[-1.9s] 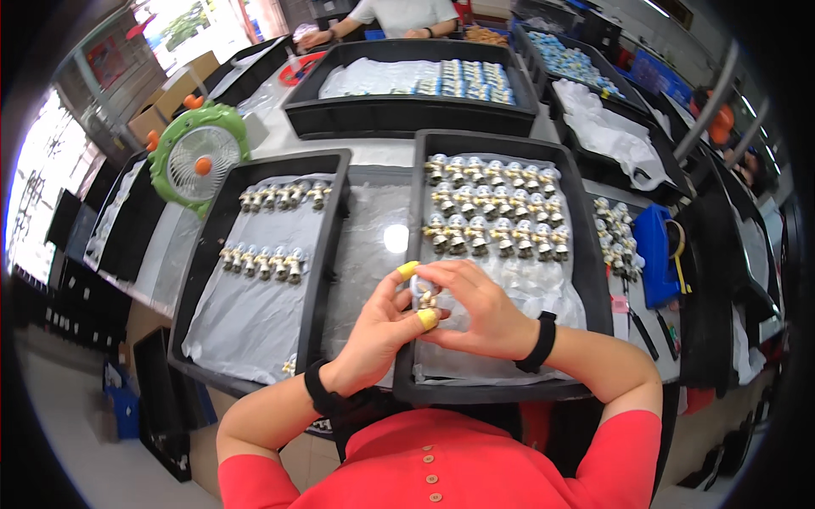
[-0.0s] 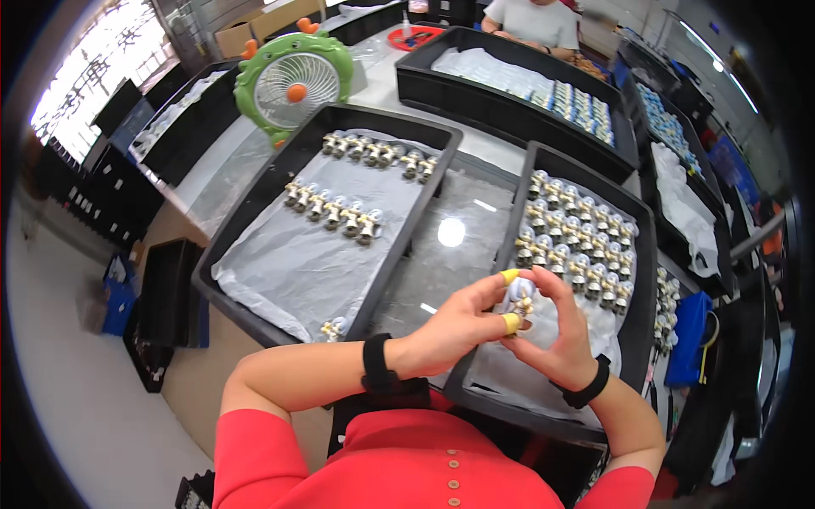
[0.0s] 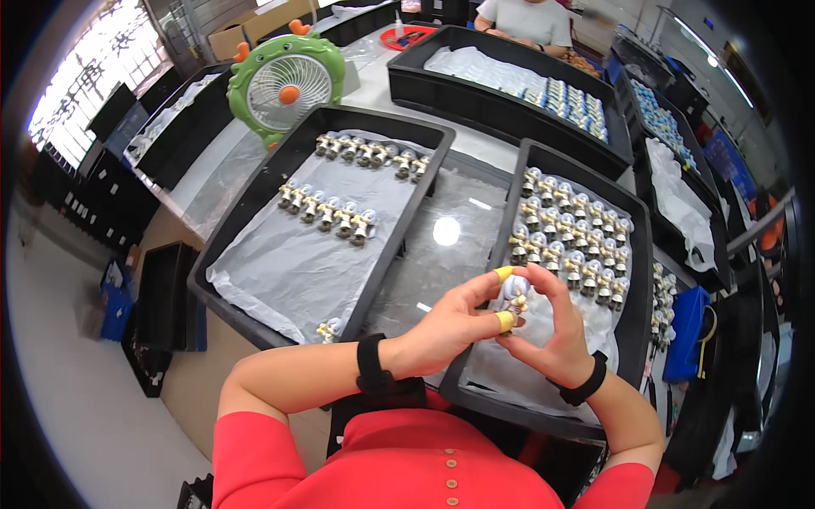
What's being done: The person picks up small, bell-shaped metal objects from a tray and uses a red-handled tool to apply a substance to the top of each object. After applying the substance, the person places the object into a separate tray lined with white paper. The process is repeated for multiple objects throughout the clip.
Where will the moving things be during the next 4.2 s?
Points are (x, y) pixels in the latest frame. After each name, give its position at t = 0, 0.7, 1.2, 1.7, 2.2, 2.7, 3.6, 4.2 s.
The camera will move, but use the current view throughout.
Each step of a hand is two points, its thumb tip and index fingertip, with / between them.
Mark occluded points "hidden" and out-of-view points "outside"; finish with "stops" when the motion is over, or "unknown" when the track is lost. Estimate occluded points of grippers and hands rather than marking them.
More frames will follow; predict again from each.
left hand: (512, 315)/(520, 274) (507, 305)/(515, 272) (514, 313)/(513, 263) (498, 290)/(521, 264) (495, 294)/(523, 266) (496, 286)/(500, 258) (516, 296)/(531, 277) (524, 293)/(539, 275)
right hand: (504, 337)/(529, 270) (508, 332)/(525, 271) (509, 326)/(534, 266) (507, 332)/(550, 256) (507, 331)/(551, 252) (512, 328)/(549, 253) (507, 341)/(548, 261) (512, 346)/(560, 260)

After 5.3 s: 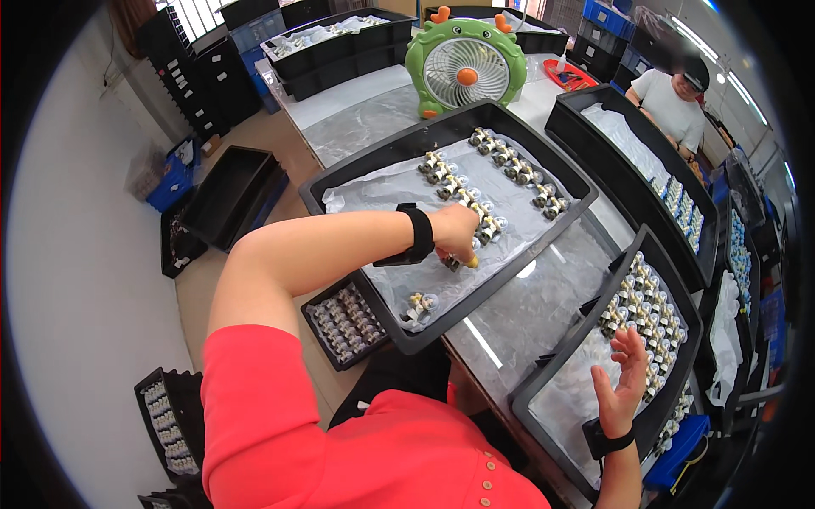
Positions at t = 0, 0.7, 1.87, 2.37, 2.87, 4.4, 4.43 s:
small white and gold figurine: (457, 258) (463, 266) (473, 251) (477, 224) (537, 181) (587, 331) (586, 333)
left hand: (467, 267)/(456, 241) (473, 276)/(466, 248) (481, 265)/(477, 233) (503, 233)/(488, 208) (541, 154)/(544, 170) (591, 349)/(599, 311) (591, 353)/(599, 313)
right hand: (595, 371)/(632, 328) (598, 370)/(617, 337) (617, 454)/(623, 451) unknown

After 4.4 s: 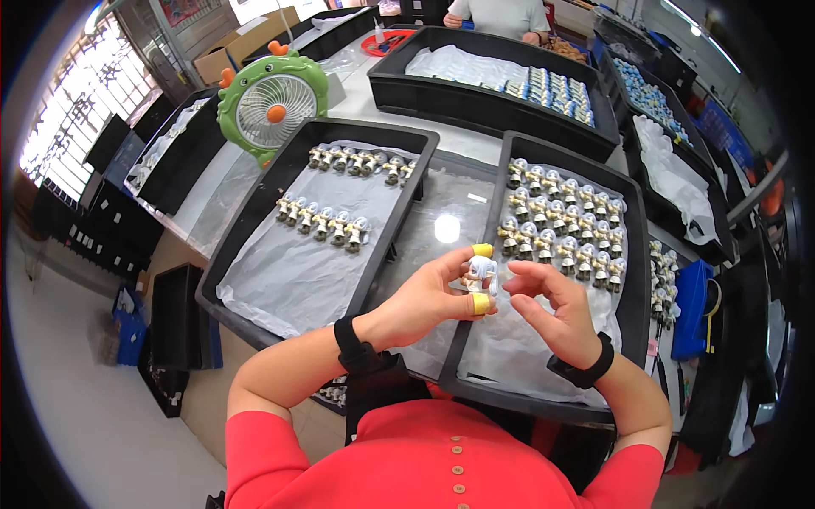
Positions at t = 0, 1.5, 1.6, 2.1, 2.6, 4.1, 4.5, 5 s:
small white and gold figurine: (480, 280) (493, 296) (494, 295) (489, 299) (470, 294) (429, 274) (482, 305) (496, 295)
left hand: (490, 299)/(489, 251) (490, 309)/(498, 260) (489, 308)/(498, 260) (486, 310)/(495, 266) (469, 303)/(480, 268) (418, 272)/(432, 235) (476, 314)/(496, 276) (488, 307)/(505, 262)
right hand: (516, 301)/(514, 265) (509, 304)/(504, 271) (511, 304)/(505, 271) (506, 309)/(501, 276) (486, 309)/(482, 279) (444, 300)/(447, 279) (503, 323)/(500, 286) (511, 308)/(512, 262)

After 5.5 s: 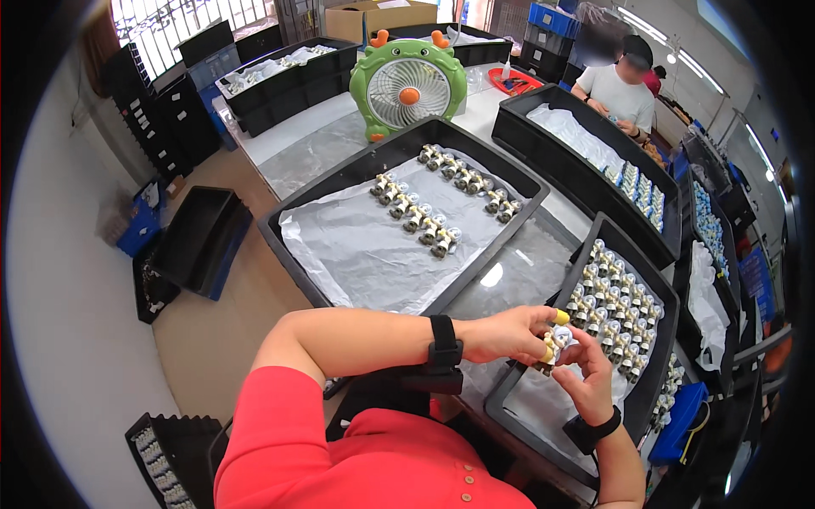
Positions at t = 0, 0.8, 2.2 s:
small white and gold figurine: (554, 349) (579, 350) (575, 348)
left hand: (548, 356)/(568, 321) (564, 305)/(576, 270) (386, 376)/(400, 334)
right hand: (553, 373)/(569, 328) (561, 380)/(595, 320) (559, 380)/(590, 320)

